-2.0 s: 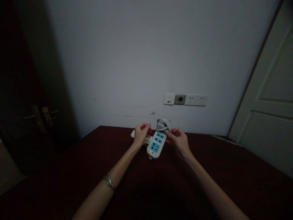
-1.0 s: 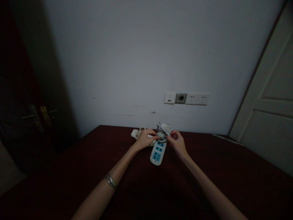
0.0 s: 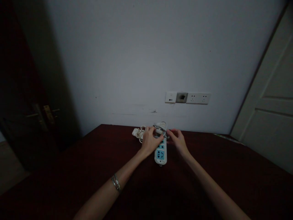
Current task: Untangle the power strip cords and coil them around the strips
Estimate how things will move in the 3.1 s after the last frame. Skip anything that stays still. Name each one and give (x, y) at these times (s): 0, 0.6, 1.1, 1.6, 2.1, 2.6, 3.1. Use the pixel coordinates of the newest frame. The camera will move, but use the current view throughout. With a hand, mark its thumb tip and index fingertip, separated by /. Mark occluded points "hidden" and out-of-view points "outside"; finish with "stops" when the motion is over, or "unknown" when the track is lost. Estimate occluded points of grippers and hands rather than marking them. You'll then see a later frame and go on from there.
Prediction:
white power strip with blue sockets and grey cord: (160, 147) (166, 146) (174, 151) stops
left hand: (161, 135)/(158, 132) (160, 138)/(157, 138) (126, 130)/(128, 132) (126, 137)/(126, 137) (128, 142)/(128, 141) stops
right hand: (167, 131)/(171, 131) (165, 146)/(166, 147) (172, 152)/(178, 154) (190, 145)/(192, 148) (194, 150)/(195, 149) stops

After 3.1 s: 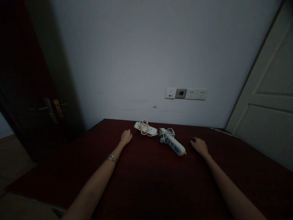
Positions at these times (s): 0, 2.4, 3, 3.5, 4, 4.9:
white power strip with blue sockets and grey cord: (173, 142) (173, 142) (172, 141) (171, 139) (172, 140) (162, 144)
left hand: (131, 134)/(131, 133) (131, 134)/(131, 133) (131, 134)/(131, 133) (131, 135)/(131, 134) (144, 137)/(143, 135) (150, 130)/(156, 134)

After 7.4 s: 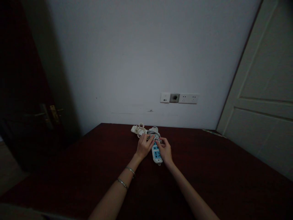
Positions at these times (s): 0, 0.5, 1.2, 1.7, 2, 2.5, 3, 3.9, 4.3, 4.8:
left hand: (154, 141)/(155, 136) (155, 143)/(156, 138) (155, 142)/(156, 137) (155, 143)/(155, 139) (154, 142)/(155, 139) (154, 141)/(154, 136) (154, 141)/(155, 137) (152, 139)/(153, 136) (151, 138)/(153, 133) (148, 136)/(149, 131)

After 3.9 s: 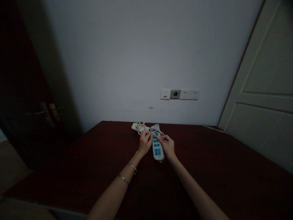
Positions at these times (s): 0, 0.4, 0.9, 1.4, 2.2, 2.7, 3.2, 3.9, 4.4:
white power strip with blue sockets and grey cord: (157, 145) (157, 145) (157, 144) (157, 144) (156, 144) (154, 137) (156, 124) (154, 112) (162, 113)
left hand: (152, 135)/(154, 132) (151, 135)/(153, 129) (148, 133)/(149, 128) (149, 131)/(150, 128) unknown
right hand: (157, 138)/(160, 139) (158, 138)/(160, 139) (157, 137)/(160, 138) (158, 137)/(160, 138) (157, 136)/(157, 137) (164, 131)/(163, 135) (167, 130)/(166, 130) (167, 106)/(162, 107) (172, 107)/(170, 107)

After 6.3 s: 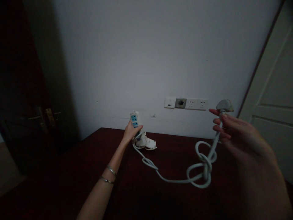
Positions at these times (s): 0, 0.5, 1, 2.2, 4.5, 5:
white power strip with blue sockets and grey cord: (137, 126) (130, 121) (132, 124) (123, 121) hidden (129, 153)
left hand: (142, 126)/(137, 123) (130, 117)/(130, 119) (134, 118)/(135, 121) (124, 114)/(125, 117) unknown

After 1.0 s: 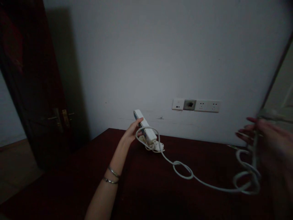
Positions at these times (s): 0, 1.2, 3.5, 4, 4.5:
white power strip with blue sockets and grey cord: (145, 126) (134, 123) hidden (140, 155) (140, 155)
left hand: (143, 119)/(143, 122) (133, 116)/(134, 119) unknown
right hand: (242, 120)/(240, 120) (200, 126)/(201, 127) (181, 138)/(181, 137) (186, 127)/(187, 126) (205, 119)/(208, 123)

